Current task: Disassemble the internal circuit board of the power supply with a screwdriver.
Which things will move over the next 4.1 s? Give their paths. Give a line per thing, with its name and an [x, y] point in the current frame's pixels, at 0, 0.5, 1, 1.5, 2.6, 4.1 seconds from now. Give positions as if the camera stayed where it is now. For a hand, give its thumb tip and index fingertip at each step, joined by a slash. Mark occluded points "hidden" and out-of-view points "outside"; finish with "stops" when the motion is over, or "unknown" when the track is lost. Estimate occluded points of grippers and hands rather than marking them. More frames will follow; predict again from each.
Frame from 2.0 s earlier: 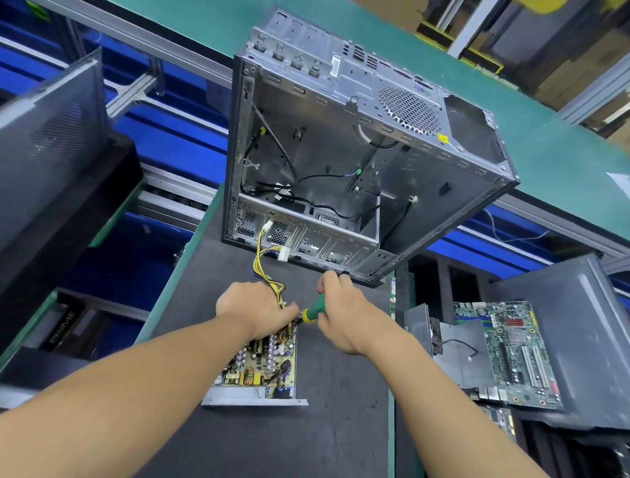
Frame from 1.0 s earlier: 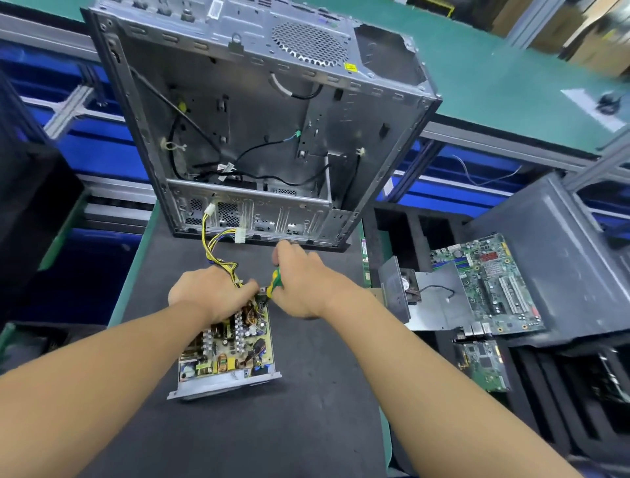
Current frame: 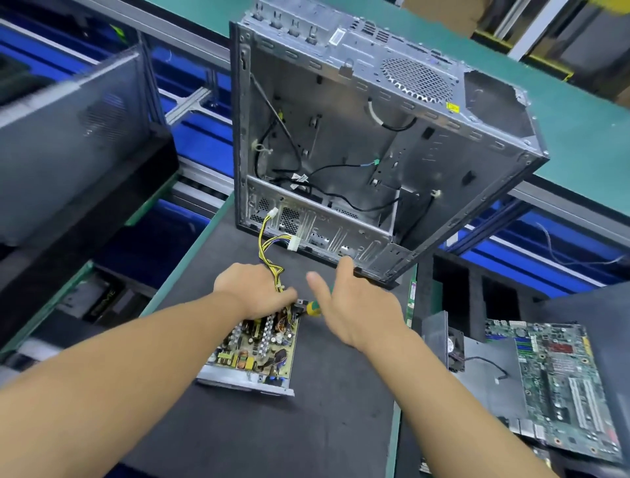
green and yellow screwdriver: [312, 309] [318, 306] [321, 305] [317, 306] [324, 298] [327, 304]
right hand: [312, 276]/[340, 277] [322, 274]/[347, 282] [326, 274]/[346, 274] [322, 279]/[339, 277] [316, 290]/[329, 277] [326, 294]/[340, 292]

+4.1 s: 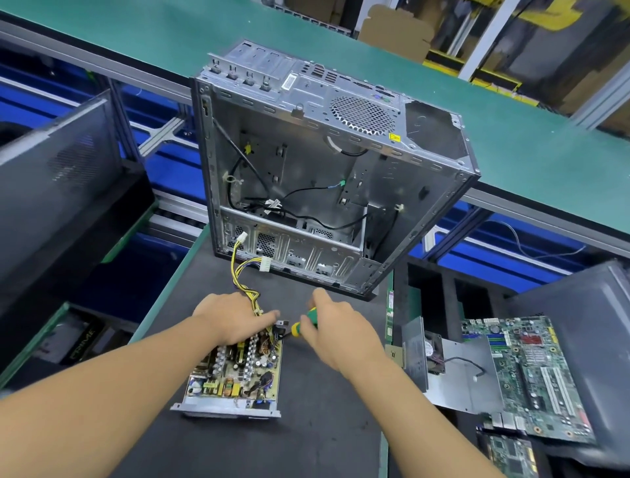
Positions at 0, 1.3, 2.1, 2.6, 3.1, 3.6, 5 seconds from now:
open power supply with circuit board and yellow wires: [234, 367] [231, 358] [228, 357] [242, 368] [236, 368] [249, 351] [249, 353]
green and yellow screwdriver: [304, 322] [334, 339] [327, 333] [319, 322] [297, 306] [278, 308] [290, 361]
left hand: [281, 311]/[239, 328] [285, 360]/[285, 342] [288, 361]/[286, 341] [259, 366]/[247, 373] [227, 320]/[216, 315] [190, 354]/[196, 344] [254, 391]/[272, 328]
right hand: [302, 313]/[316, 310] [332, 334]/[348, 331] [326, 324]/[341, 321] [307, 307]/[333, 310] [293, 286]/[315, 290] [274, 291]/[297, 290] [283, 349]/[300, 345]

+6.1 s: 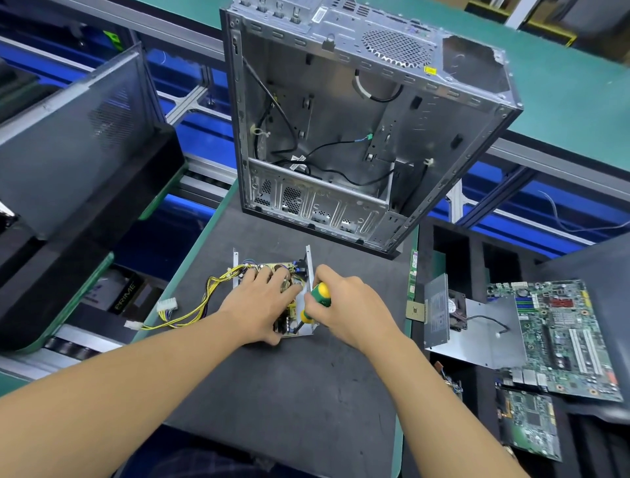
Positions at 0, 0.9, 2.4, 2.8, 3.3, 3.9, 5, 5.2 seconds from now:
green and yellow screwdriver: [314, 306] [305, 310] [298, 311] [294, 316] [298, 312] [299, 315] [298, 317] [296, 309]
left hand: [279, 336]/[295, 283] [284, 333]/[285, 300] [294, 332]/[303, 287] [296, 331]/[304, 297] [296, 332]/[301, 306] stops
right hand: [307, 295]/[324, 291] [306, 308]/[301, 295] [300, 291]/[310, 284] [299, 290]/[311, 287] [301, 303]/[310, 291] [301, 298]/[316, 289] [305, 289]/[317, 284] [302, 305]/[307, 286]

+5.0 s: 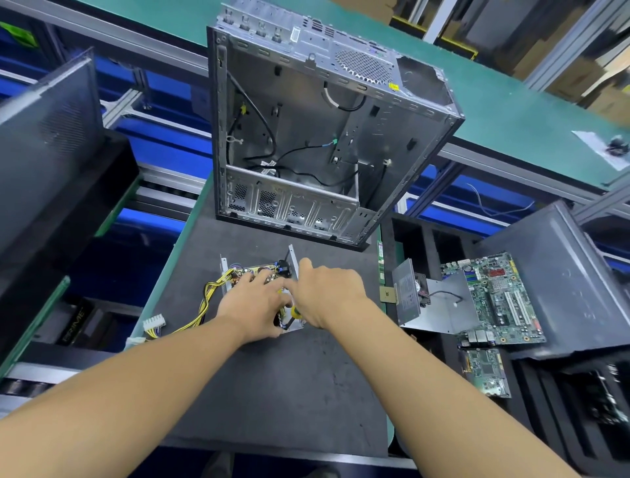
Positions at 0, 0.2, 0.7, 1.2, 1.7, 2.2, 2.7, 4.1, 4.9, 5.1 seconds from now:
green and yellow screwdriver: [296, 310] [294, 303] [295, 305] [299, 306] [298, 303] [302, 304] [297, 308] [300, 310] [326, 302] [345, 294]
left hand: [289, 327]/[288, 299] [288, 326]/[288, 300] [289, 326]/[288, 303] [289, 326]/[287, 308] [287, 327]/[286, 307] [288, 328]/[284, 309] [286, 326]/[285, 309] [284, 327]/[283, 300] [289, 331]/[290, 307] [299, 334]/[300, 305]
right hand: [300, 284]/[310, 277] [301, 298]/[301, 281] [299, 306]/[298, 285] [303, 296]/[308, 285] [304, 299]/[304, 283] [311, 299]/[304, 285] [296, 298]/[300, 286] [297, 287]/[302, 282] [330, 286]/[328, 281] [355, 278]/[355, 276]

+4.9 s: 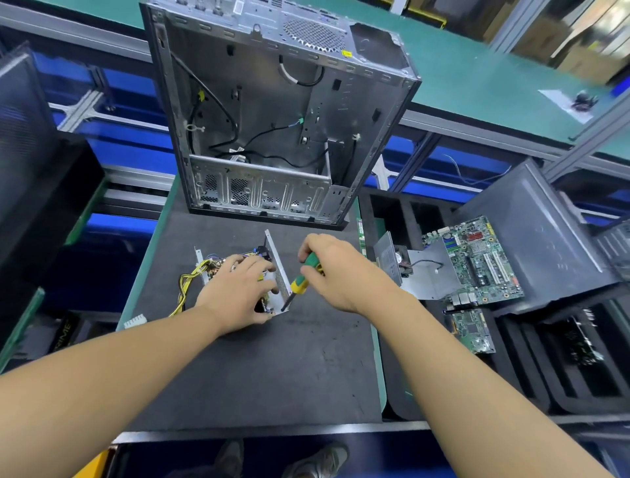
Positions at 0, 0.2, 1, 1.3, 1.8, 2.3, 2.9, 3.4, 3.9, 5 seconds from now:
open power supply with circuit board and yellow wires: [244, 286] [243, 289] [230, 287] [230, 287] [230, 287] [238, 289] [245, 290] [232, 289] [225, 292] [241, 293]
green and yellow screwdriver: [302, 279] [320, 269] [442, 286] [526, 345] [504, 325] [376, 266] [313, 261] [330, 235] [316, 258] [280, 291]
left hand: [273, 314]/[273, 291] [283, 316]/[282, 288] [379, 318]/[384, 335] [399, 345]/[408, 370] [431, 325]/[430, 341] [280, 280]/[256, 244] [244, 298]/[224, 265] [259, 279]/[224, 294] [289, 302]/[246, 282] [243, 286]/[240, 276]
right hand: [304, 263]/[302, 259] [328, 252]/[328, 250] [458, 272]/[462, 272] [538, 330]/[545, 331] [511, 309]/[514, 306] [374, 262]/[374, 246] [314, 254]/[313, 241] [327, 224]/[330, 213] [310, 243]/[315, 237] [274, 290]/[274, 280]

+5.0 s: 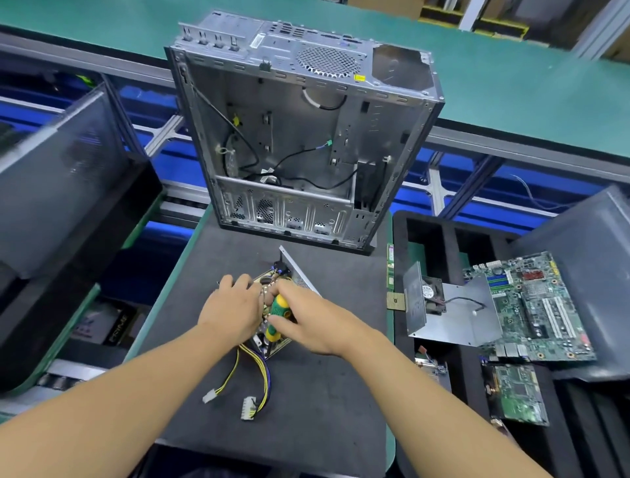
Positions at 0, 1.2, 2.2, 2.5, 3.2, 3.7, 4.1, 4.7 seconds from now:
open power supply with circuit board and yellow wires: [264, 309] [266, 307] [273, 304] [275, 303] [281, 303] [282, 302] [282, 302] [277, 304]
green and yellow screwdriver: [277, 318] [270, 321] [261, 346] hidden hidden hidden [263, 337] [262, 337]
left hand: [254, 306]/[254, 295] [253, 313]/[254, 293] [262, 276]/[255, 283] [260, 277]/[255, 286] [261, 277]/[257, 283] [262, 284]/[256, 283] [262, 285]/[255, 284] [264, 280]/[256, 281]
right hand: [269, 317]/[272, 306] [251, 326]/[271, 302] [261, 334]/[252, 320] [258, 326]/[266, 304] [244, 325]/[255, 293] [282, 330]/[262, 326] [259, 320]/[256, 276] [255, 319]/[258, 274]

